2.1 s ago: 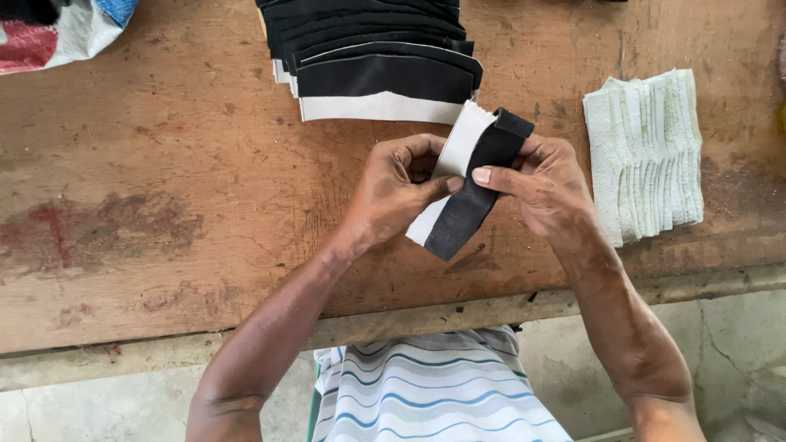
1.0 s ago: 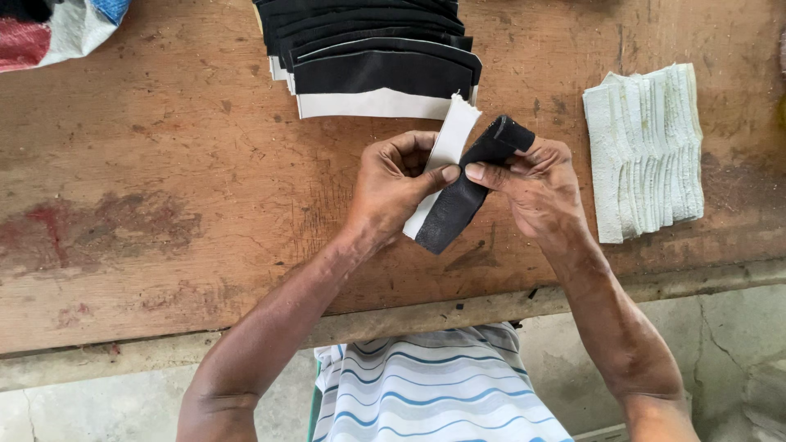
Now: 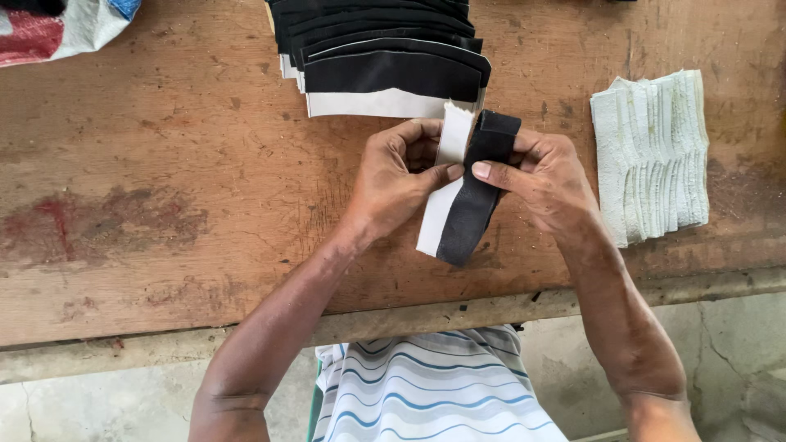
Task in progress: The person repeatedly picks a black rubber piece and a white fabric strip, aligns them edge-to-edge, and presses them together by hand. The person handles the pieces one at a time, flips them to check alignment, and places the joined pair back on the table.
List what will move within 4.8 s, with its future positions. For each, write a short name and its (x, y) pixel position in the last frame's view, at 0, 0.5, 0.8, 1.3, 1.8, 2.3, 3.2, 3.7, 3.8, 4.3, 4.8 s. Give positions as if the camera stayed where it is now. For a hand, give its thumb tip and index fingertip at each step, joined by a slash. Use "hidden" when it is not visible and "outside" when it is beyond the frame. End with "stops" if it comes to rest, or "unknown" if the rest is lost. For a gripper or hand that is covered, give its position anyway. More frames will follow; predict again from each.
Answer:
black rubber piece: (476, 192) (476, 191) (476, 192) (480, 192) (475, 207) (473, 200) (476, 209) (473, 211) (476, 205) (483, 199) (483, 201)
white fabric strip: (443, 182) (443, 179) (447, 173) (449, 176) (445, 195) (441, 192) (443, 205) (440, 205) (444, 201) (452, 194) (452, 191)
left hand: (463, 169)/(459, 134) (456, 159)/(454, 130) (453, 159)/(452, 132) (456, 160)/(453, 137) (458, 171)/(459, 156) (459, 164)/(460, 152) (460, 184)/(463, 169) (467, 176)/(460, 146) (471, 173)/(463, 142) (474, 175)/(472, 133) (464, 170)/(462, 125)
right hand: (481, 171)/(478, 151) (481, 165)/(483, 141) (476, 165)/(478, 138) (475, 163)/(477, 141) (469, 175)/(465, 150) (477, 157)/(481, 140) (503, 117)/(489, 126) (506, 117)/(495, 132) (507, 116)/(497, 131) (510, 114)/(503, 130) (487, 158)/(490, 129)

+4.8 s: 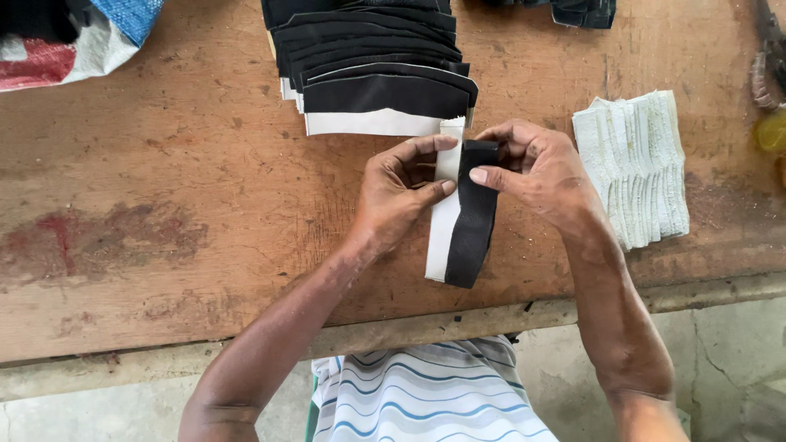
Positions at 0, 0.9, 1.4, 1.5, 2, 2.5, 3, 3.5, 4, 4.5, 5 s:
black rubber piece: (474, 215) (479, 228) (470, 233) (473, 230) (476, 233) (473, 233) (458, 228) (465, 223) (469, 228) (469, 233) (457, 225)
white fabric strip: (443, 205) (449, 218) (440, 222) (444, 221) (444, 222) (443, 220) (429, 217) (434, 216) (439, 223) (440, 226) (429, 215)
left hand: (455, 185)/(452, 143) (452, 186)/(453, 168) (452, 188)/(453, 170) (451, 191)/(453, 173) (453, 185)/(457, 175) (451, 178)/(456, 169) (439, 171)/(422, 151) (447, 172)/(427, 160) (451, 181)/(438, 146) (445, 173)/(443, 159) (445, 165)/(445, 148)
right hand: (476, 173)/(479, 146) (468, 191)/(476, 167) (468, 193)/(471, 172) (473, 184)/(474, 164) (477, 172)/(474, 161) (470, 187)/(472, 166) (472, 170)/(471, 156) (483, 154)/(473, 156) (474, 157)/(467, 160) stops

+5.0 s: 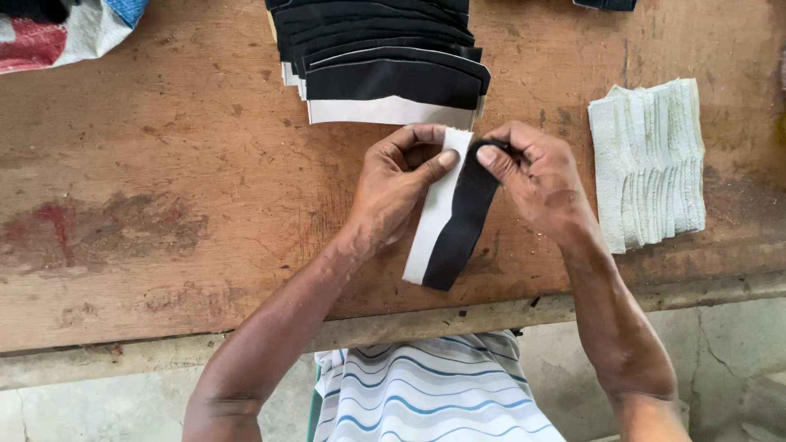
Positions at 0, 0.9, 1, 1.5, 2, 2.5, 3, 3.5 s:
black rubber piece: (464, 217) (467, 221) (466, 220) (465, 221) (479, 229) (487, 226) (478, 230) (474, 236)
white fabric strip: (436, 206) (438, 203) (437, 203) (439, 203) (450, 215) (453, 213) (449, 216) (443, 227)
left hand: (453, 155)/(454, 136) (452, 167)/(452, 147) (453, 167)/(452, 149) (456, 172)/(453, 150) (459, 171)/(459, 150) (453, 164)/(449, 153) (459, 167)/(455, 153) (460, 183)/(458, 148)
right hand: (481, 150)/(480, 151) (473, 179)/(477, 160) (472, 179)/(478, 161) (473, 178)/(478, 161) (480, 176)/(480, 161) (480, 169)/(479, 156) (479, 175)/(479, 162) (476, 174)/(477, 166)

